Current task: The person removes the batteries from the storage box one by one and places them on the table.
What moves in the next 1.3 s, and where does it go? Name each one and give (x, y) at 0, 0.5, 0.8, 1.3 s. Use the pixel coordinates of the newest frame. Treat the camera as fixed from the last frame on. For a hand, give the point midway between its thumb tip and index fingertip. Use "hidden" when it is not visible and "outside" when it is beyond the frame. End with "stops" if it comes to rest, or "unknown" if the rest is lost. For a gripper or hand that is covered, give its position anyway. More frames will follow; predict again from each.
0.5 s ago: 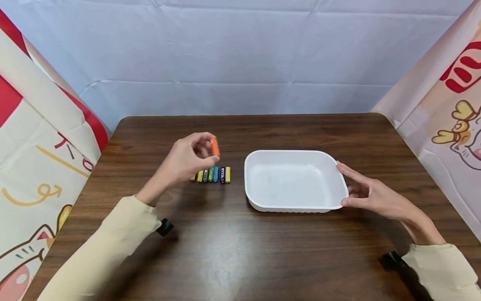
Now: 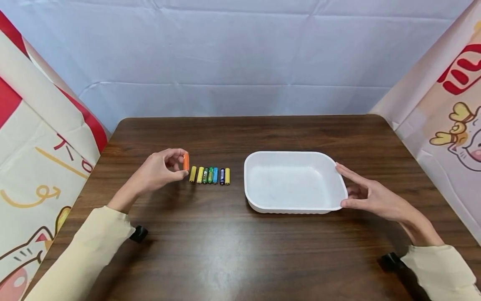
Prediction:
orange battery: (186, 162) (183, 171) (184, 173) (186, 174)
left hand: (192, 165) (188, 173) (190, 174) (192, 175)

